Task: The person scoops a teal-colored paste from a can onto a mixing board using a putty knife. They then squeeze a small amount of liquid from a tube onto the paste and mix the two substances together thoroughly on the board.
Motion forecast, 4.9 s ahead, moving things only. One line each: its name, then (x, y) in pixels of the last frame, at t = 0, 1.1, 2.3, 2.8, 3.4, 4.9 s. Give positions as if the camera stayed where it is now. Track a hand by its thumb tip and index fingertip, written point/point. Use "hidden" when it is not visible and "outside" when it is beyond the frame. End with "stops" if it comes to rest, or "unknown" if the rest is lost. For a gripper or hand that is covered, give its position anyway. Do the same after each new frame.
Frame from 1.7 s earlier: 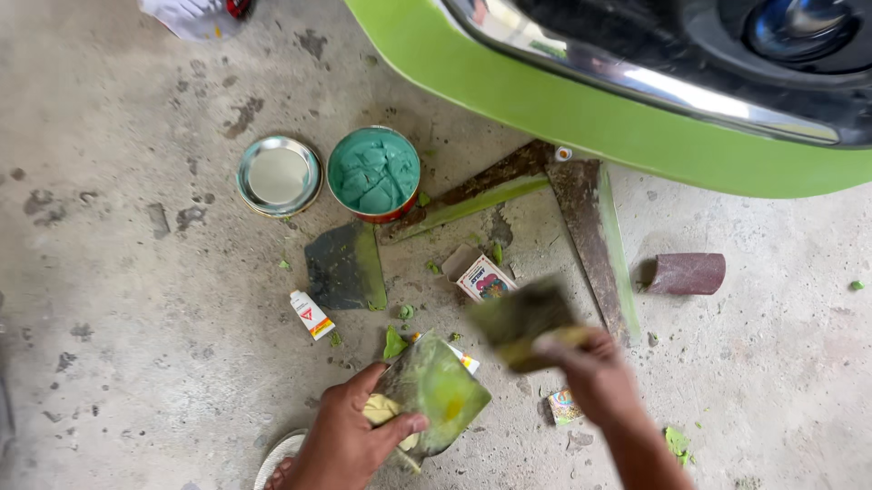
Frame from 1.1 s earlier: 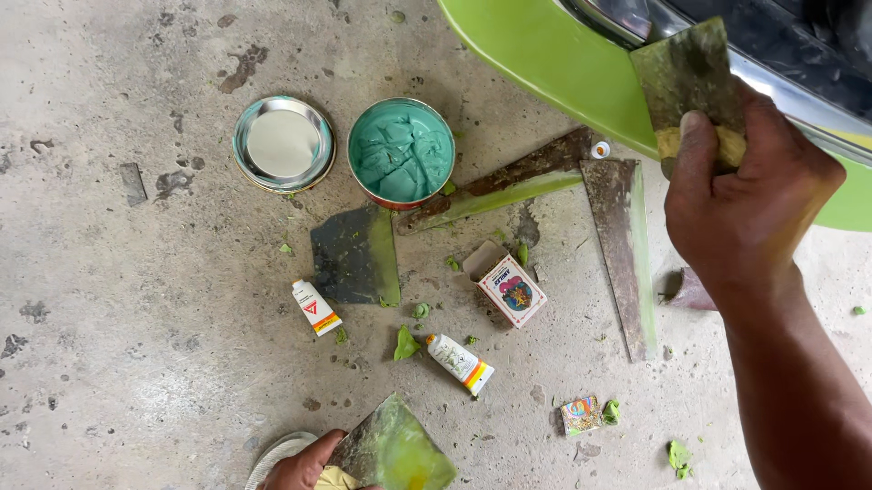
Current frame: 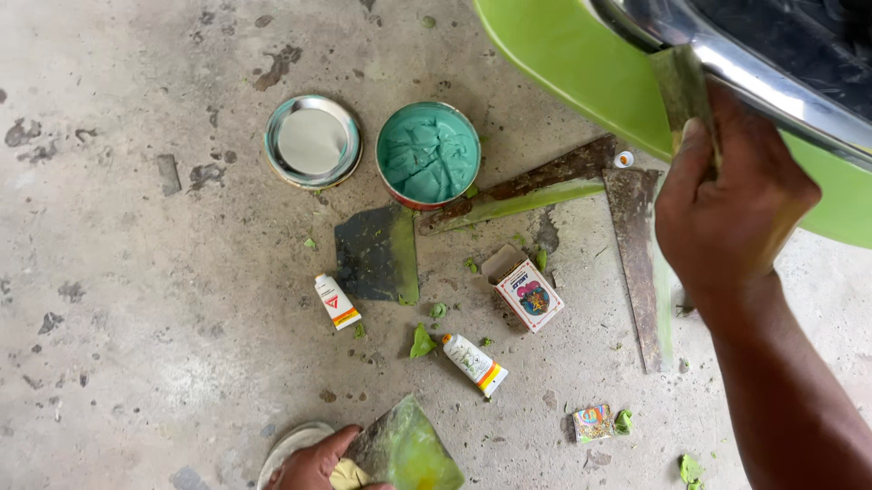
wide metal scraper (mixing board) with green and yellow stain: (401, 453) (456, 396) (425, 431) (421, 427) (431, 439) (419, 433)
dark metal putty knife with yellowish grip: (685, 102) (569, 363) (737, 100) (768, 110) (667, 52) (750, 241)
left hand: (387, 489)/(353, 423) (452, 405)/(451, 405) (422, 443)/(383, 460) (417, 441)/(384, 459) (429, 448)/(398, 460) (408, 423)/(387, 447)
right hand: (706, 118)/(698, 76) (590, 385)/(585, 384) (749, 126)/(779, 99) (777, 130)/(846, 133) (704, 30)/(652, 22) (764, 230)/(755, 201)

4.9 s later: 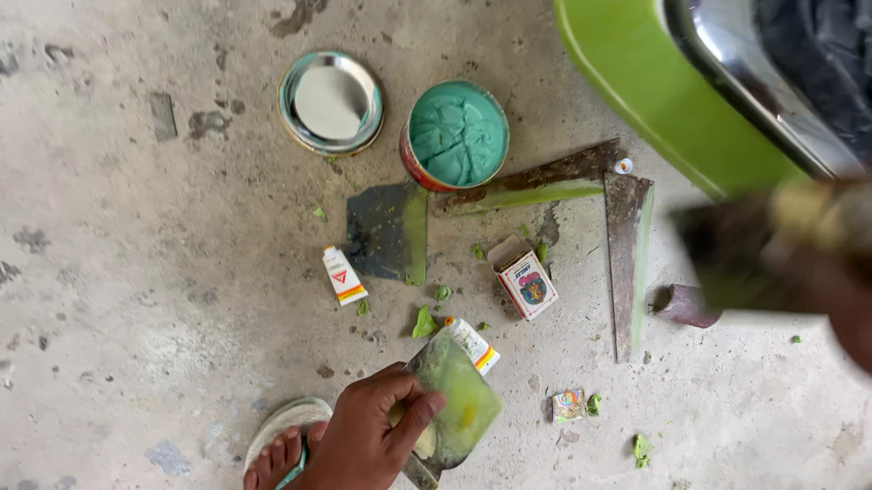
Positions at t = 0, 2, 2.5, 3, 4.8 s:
wide metal scraper (mixing board) with green and yellow stain: (447, 406) hidden hidden (576, 418) hidden
dark metal putty knife with yellowish grip: (756, 252) hidden hidden (600, 466) (763, 199)
left hand: (437, 396)/(412, 418) (712, 73)/(752, 59) (816, 172)/(756, 96) (724, 439)/(701, 391) unknown

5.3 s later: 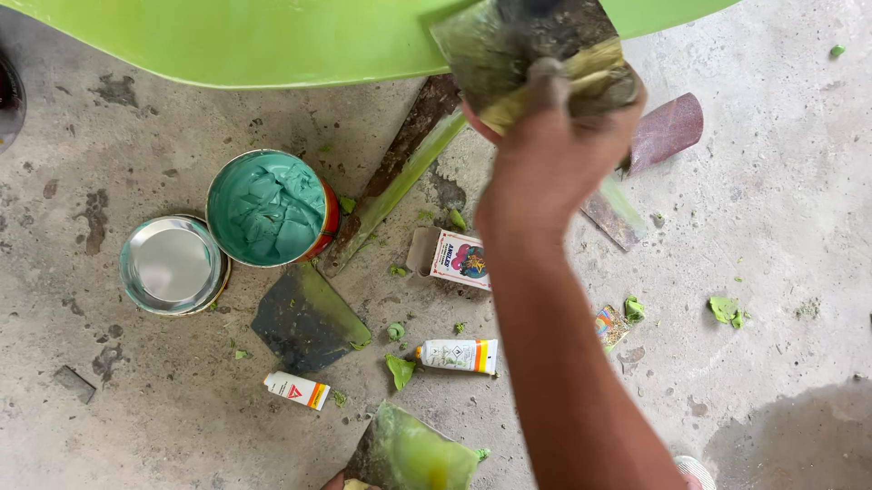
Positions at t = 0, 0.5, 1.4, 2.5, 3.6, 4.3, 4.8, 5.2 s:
wide metal scraper (mixing board) with green and yellow stain: hidden (412, 456) (312, 409) (410, 442) (354, 443) (285, 408) (252, 390) (302, 397)
dark metal putty knife with yellowish grip: (534, 61) (503, 75) (371, 397) (441, 375) (255, 199) (252, 204) (287, 179) (281, 374)
right hand: (545, 71)/(578, 59) (508, 96)/(548, 76) (417, 407)/(379, 399) (440, 397)/(453, 293) (250, 200)/(252, 193) (262, 206)/(250, 210) (295, 181)/(291, 153) (346, 384)/(274, 381)

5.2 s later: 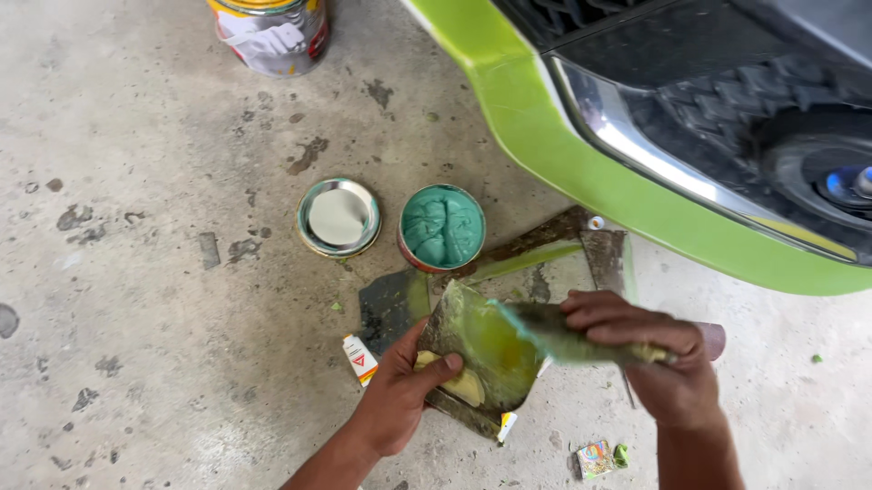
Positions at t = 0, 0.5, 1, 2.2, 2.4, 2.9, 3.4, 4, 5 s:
wide metal scraper (mixing board) with green and yellow stain: (477, 359) (492, 375) (524, 395) (512, 378) (509, 379) (495, 367) (501, 377) (511, 383) (514, 385)
dark metal putty knife with yellowish grip: (579, 335) (595, 385) (618, 363) (655, 392) (656, 391) (633, 367) (654, 392) (660, 385) (655, 414)
left hand: (460, 357)/(464, 316) (497, 375)/(505, 334) (506, 392)/(517, 360) (486, 376)/(489, 336) (484, 377)/(487, 334) (467, 368)/(465, 322) (479, 378)/(486, 335) (484, 383)/(492, 338) (487, 383)/(493, 332)
right hand: (608, 359)/(598, 335) (649, 432)/(592, 403) (638, 376)/(612, 380) (647, 416)/(646, 379) (664, 413)/(657, 382) (632, 382)/(631, 366) (673, 417)/(668, 384) (669, 408)/(657, 363) (660, 423)/(644, 405)

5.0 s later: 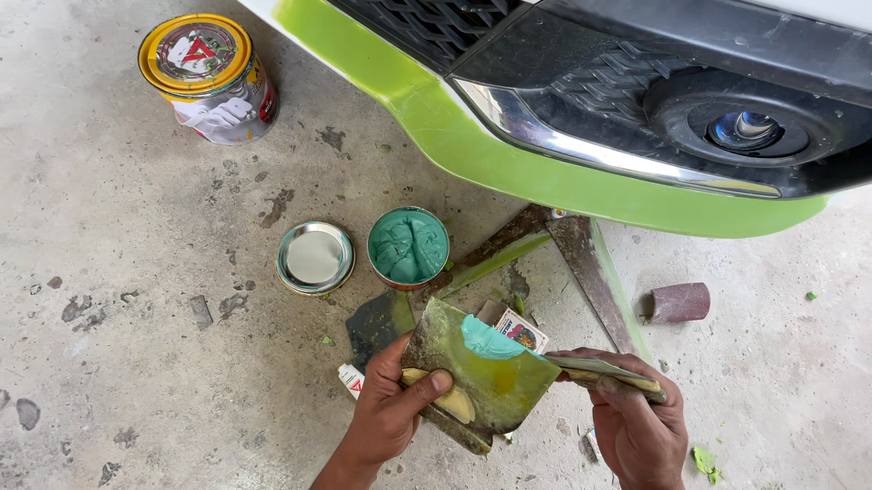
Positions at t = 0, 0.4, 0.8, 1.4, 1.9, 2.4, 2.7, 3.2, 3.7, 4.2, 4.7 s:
wide metal scraper (mixing board) with green and yellow stain: (474, 373) (466, 370) (474, 371) (461, 356) (512, 388) (520, 372) (523, 375) (503, 358) (497, 358) (478, 347) (490, 358)
dark metal putty knife with yellowish grip: (602, 373) (606, 367) (610, 360) (623, 334) (607, 334) (596, 377) (574, 356) (570, 356) (577, 324) (591, 333) (553, 342)
left hand: (447, 376)/(448, 330) (437, 372)/(440, 328) (449, 375)/(455, 341) (437, 363)/(444, 329) (486, 396)/(498, 356) (498, 373)/(512, 329) (495, 381)/(510, 338) (479, 362)/(489, 320) (473, 362)/(482, 327) (454, 345)/(459, 308) (482, 380)/(468, 329)
right hand: (609, 380)/(590, 366) (620, 379)/(598, 360) (627, 381)/(622, 345) (638, 349)/(632, 308) (612, 327)/(618, 295) (580, 359)/(549, 325) (577, 351)/(556, 319) (578, 358)/(550, 325) (585, 330)/(599, 298) (592, 343)/(598, 315) (559, 342)/(567, 326)

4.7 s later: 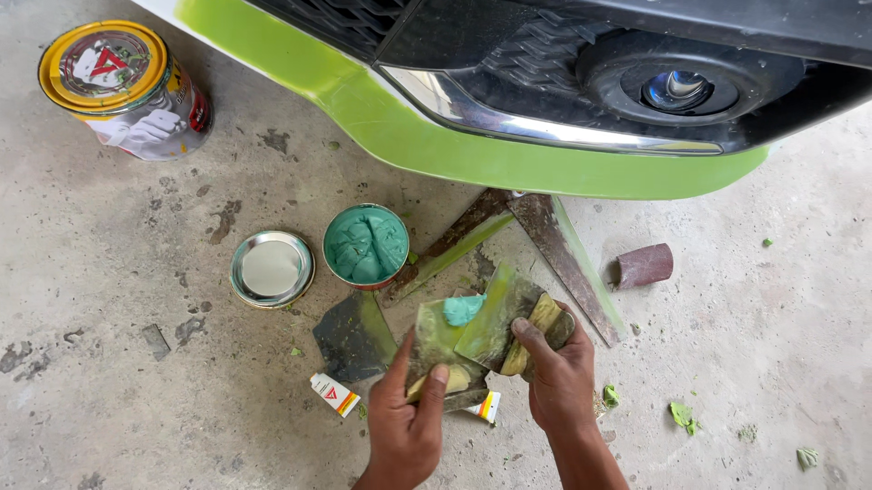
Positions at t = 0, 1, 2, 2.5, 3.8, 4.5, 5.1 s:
wide metal scraper (mixing board) with green and yellow stain: (450, 351) (456, 356) (252, 339) (284, 332) (438, 391) (412, 361) (409, 361)
dark metal putty knife with yellowish grip: (515, 324) (530, 315) (365, 267) (386, 231) (497, 305) (557, 328) (561, 345)
left hand: (443, 375)/(425, 324) (443, 358)/(445, 314) (239, 356)/(219, 328) (272, 351)/(262, 320) (406, 404)/(404, 351) (386, 369)/(384, 325) (378, 364)/(375, 315)
right hand: (520, 324)/(528, 307) (539, 322)/(524, 332) (380, 265)/(370, 270) (407, 230)/(372, 222) (529, 321)/(494, 309) (568, 344)/(550, 327) (550, 349)/(529, 342)

